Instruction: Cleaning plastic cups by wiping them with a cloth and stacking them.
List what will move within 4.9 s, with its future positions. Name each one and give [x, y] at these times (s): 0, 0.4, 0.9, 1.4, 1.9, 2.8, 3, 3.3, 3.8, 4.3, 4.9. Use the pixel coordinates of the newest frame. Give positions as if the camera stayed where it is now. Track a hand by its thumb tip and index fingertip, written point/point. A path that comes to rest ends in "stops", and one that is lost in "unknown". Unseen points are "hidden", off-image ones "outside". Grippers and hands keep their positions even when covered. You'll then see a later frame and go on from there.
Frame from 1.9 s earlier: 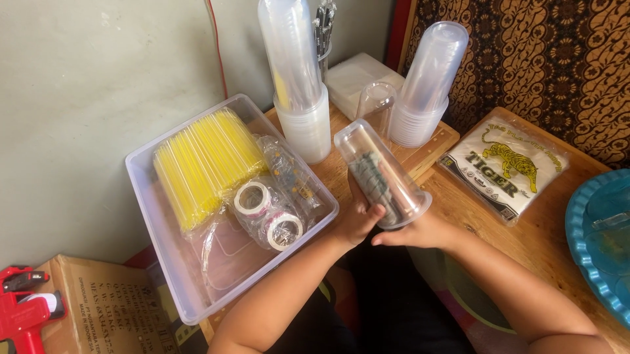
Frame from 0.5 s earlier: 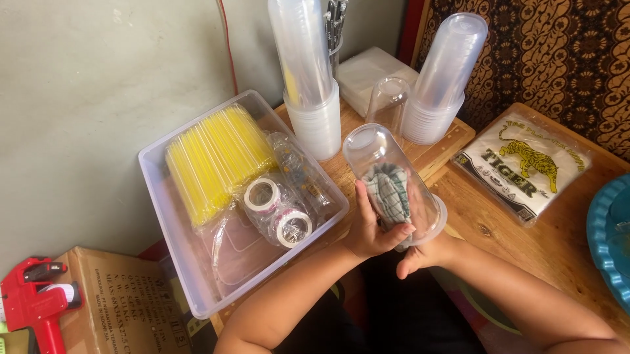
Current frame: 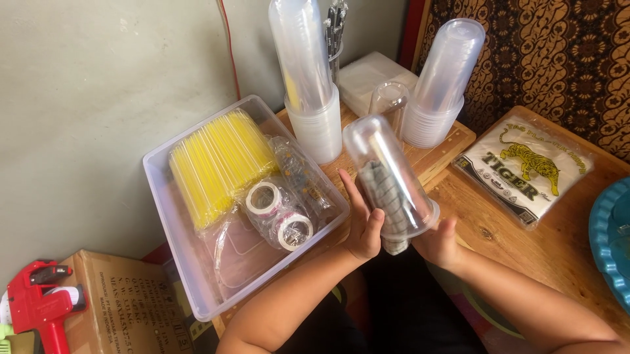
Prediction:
clear plastic cup: [390, 178] [393, 179] [387, 176] [345, 162] [390, 178] [386, 174] [388, 172] [393, 177] [426, 208] [424, 210] [418, 206]
checkered cloth: [386, 202] [392, 209] [382, 190] [390, 207] [439, 192] [416, 187] [416, 182] [433, 178] [455, 189] [450, 195] [432, 198]
left hand: [382, 209]/[343, 169] [399, 221]/[367, 157] [408, 217]/[347, 158] [388, 195]/[293, 156] [402, 217]/[366, 150] [410, 214]/[361, 157] [425, 210]/[371, 155] [405, 211]/[369, 164] [408, 231]/[410, 190] [406, 236]/[414, 189] [413, 238]/[403, 179]
right hand: [457, 222]/[394, 178] [431, 259]/[386, 188] [388, 238]/[390, 186] [389, 234]/[387, 192] [429, 237]/[430, 190] [399, 207]/[403, 188] [403, 200]/[417, 171] [421, 189]/[438, 158] [458, 195]/[438, 164] [445, 207]/[427, 178] [431, 227]/[409, 204]

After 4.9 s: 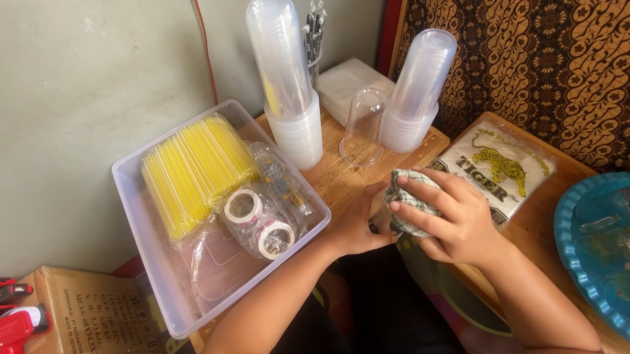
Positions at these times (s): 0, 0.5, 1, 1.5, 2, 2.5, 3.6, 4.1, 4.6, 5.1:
clear plastic cup: [400, 208] [396, 202] [398, 201] [392, 196] [391, 191] [396, 213] [394, 219] [380, 206] [396, 231] [384, 209]
checkered cloth: [413, 202] [420, 182] [423, 183] [425, 187] [411, 190] [428, 185] [438, 180] [391, 208] [427, 180] [400, 197]
left hand: [395, 241]/[385, 183] [396, 239]/[384, 182] [399, 236]/[386, 180] [396, 234]/[378, 178] [387, 225]/[367, 171] [410, 252]/[396, 187] [386, 211]/[402, 204] [373, 193]/[396, 192] [395, 227]/[409, 211] [369, 200]/[402, 195]
right hand: [413, 230]/[391, 208] [416, 195]/[413, 161] [418, 194]/[414, 165] [434, 178]/[435, 150] [413, 178]/[408, 153] [438, 179]/[437, 149] [447, 177]/[453, 150] [388, 228]/[389, 202] [429, 192]/[434, 161] [402, 213]/[401, 185]

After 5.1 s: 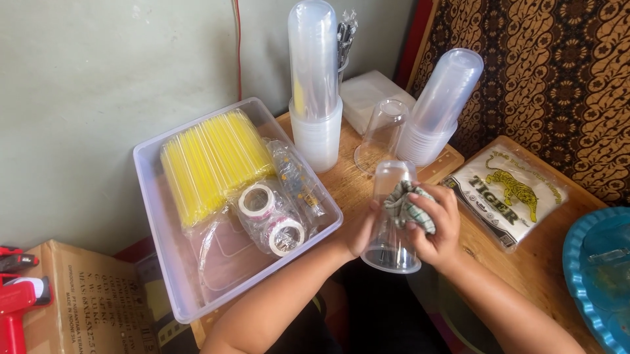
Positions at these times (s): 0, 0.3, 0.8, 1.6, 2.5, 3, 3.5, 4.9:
clear plastic cup: [393, 216] [395, 222] [397, 221] [399, 217] [408, 208] [391, 195] [398, 199] [388, 198]
checkered cloth: [409, 206] [431, 197] [404, 213] [399, 231] [411, 197] [418, 204] [413, 216] [418, 203]
left hand: [380, 206]/[411, 205] [373, 201]/[407, 202] [374, 198]/[401, 200] [401, 222]/[402, 195] [407, 244]/[381, 195] [407, 224]/[372, 180] [401, 227]/[379, 186] [401, 225]/[377, 186]
right hand: [409, 222]/[411, 195] [436, 197]/[438, 173] [402, 236]/[400, 208] [393, 260]/[393, 239] [416, 198]/[416, 168] [422, 192]/[422, 175] [416, 190]/[408, 175] [428, 191]/[424, 173]

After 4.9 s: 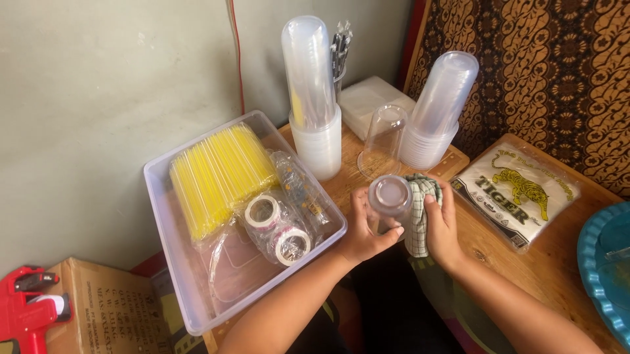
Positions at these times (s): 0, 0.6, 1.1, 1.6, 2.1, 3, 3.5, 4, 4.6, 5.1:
clear plastic cup: [390, 205] [404, 210] [403, 220] [402, 212] [399, 209] [409, 266] [411, 292] [411, 261] [403, 252] [403, 255]
checkered cloth: [421, 208] [426, 209] [418, 237] [417, 218] [442, 205] [452, 230] [446, 234] [449, 201] [435, 198] [439, 208]
left hand: [405, 231]/[379, 193] [420, 242]/[403, 197] [414, 218]/[400, 198] [410, 240]/[388, 190] [419, 237]/[390, 196] [412, 273]/[434, 242] [406, 282]/[426, 288] [409, 265]/[426, 253] [412, 257]/[414, 245] [410, 257]/[413, 243]
right hand: [431, 196]/[426, 178] [423, 191]/[413, 175] [420, 267]/[426, 235] [420, 193]/[418, 180] [447, 201]/[457, 176] [447, 231]/[425, 211] [446, 230]/[422, 213] [471, 213]/[459, 186] [437, 210]/[429, 183] [433, 197]/[426, 181]

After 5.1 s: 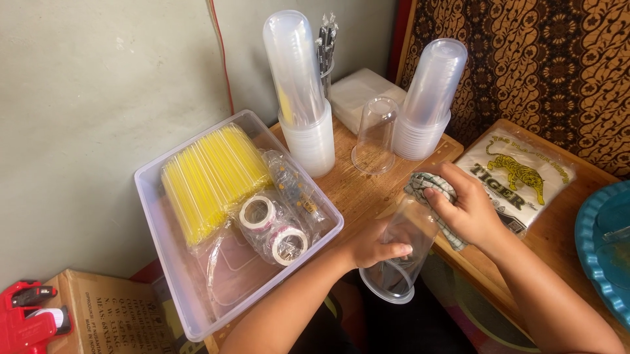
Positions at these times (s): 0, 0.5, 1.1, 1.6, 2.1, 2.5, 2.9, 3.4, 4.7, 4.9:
clear plastic cup: [401, 248] [402, 249] [401, 241] [397, 230] [404, 255] [394, 261] [399, 256] [399, 255] [396, 233] [397, 233]
checkered cloth: [434, 199] [434, 195] [443, 191] [423, 196] [433, 197] [427, 197] [432, 192] [422, 187] [431, 196] [431, 197]
left hand: [408, 250]/[410, 236] [410, 248]/[414, 238] [405, 239]/[412, 227] [405, 227]/[412, 225] [412, 253]/[418, 245] [384, 237]/[418, 269] [404, 244]/[417, 246] [411, 242]/[410, 247] [407, 231]/[411, 206] [406, 229]/[410, 206]
right hand: [428, 189]/[419, 172] [437, 185]/[423, 173] [451, 199]/[453, 175] [414, 213]/[432, 182] [422, 194]/[412, 180] [423, 190]/[411, 169] [419, 190]/[416, 165] [414, 195]/[421, 169] [426, 198]/[440, 174] [427, 198]/[442, 175]

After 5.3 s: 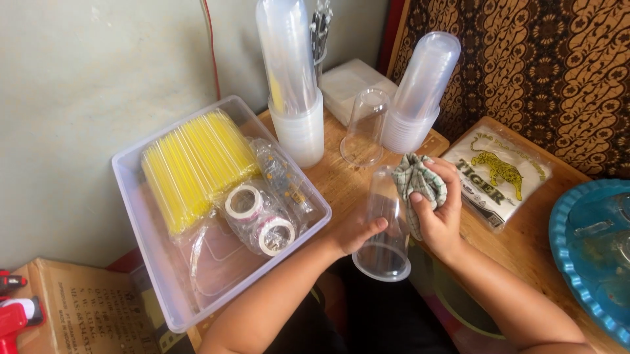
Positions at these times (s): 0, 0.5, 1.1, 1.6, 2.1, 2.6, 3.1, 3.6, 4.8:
clear plastic cup: [385, 223] [397, 268] [380, 211] [387, 219] [376, 199] [384, 199] [398, 202] [396, 210] [383, 97]
checkered cloth: [419, 187] [415, 229] [407, 188] [421, 190] [407, 191] [420, 185] [431, 174] [423, 187] [391, 193]
left hand: [394, 225]/[403, 207] [403, 279]/[397, 260] [374, 207]/[386, 198] [380, 216]/[400, 208] [374, 199]/[363, 174] [400, 226]/[363, 176] [391, 226]/[383, 183] [402, 231]/[384, 187] [404, 118]/[352, 87]
right hand: [414, 191]/[426, 167] [392, 231]/[378, 208] [396, 201]/[414, 176] [413, 191]/[426, 164] [397, 200]/[413, 172] [417, 179]/[420, 155] [425, 182]/[434, 152] [406, 196]/[409, 159] [375, 195]/[374, 170]

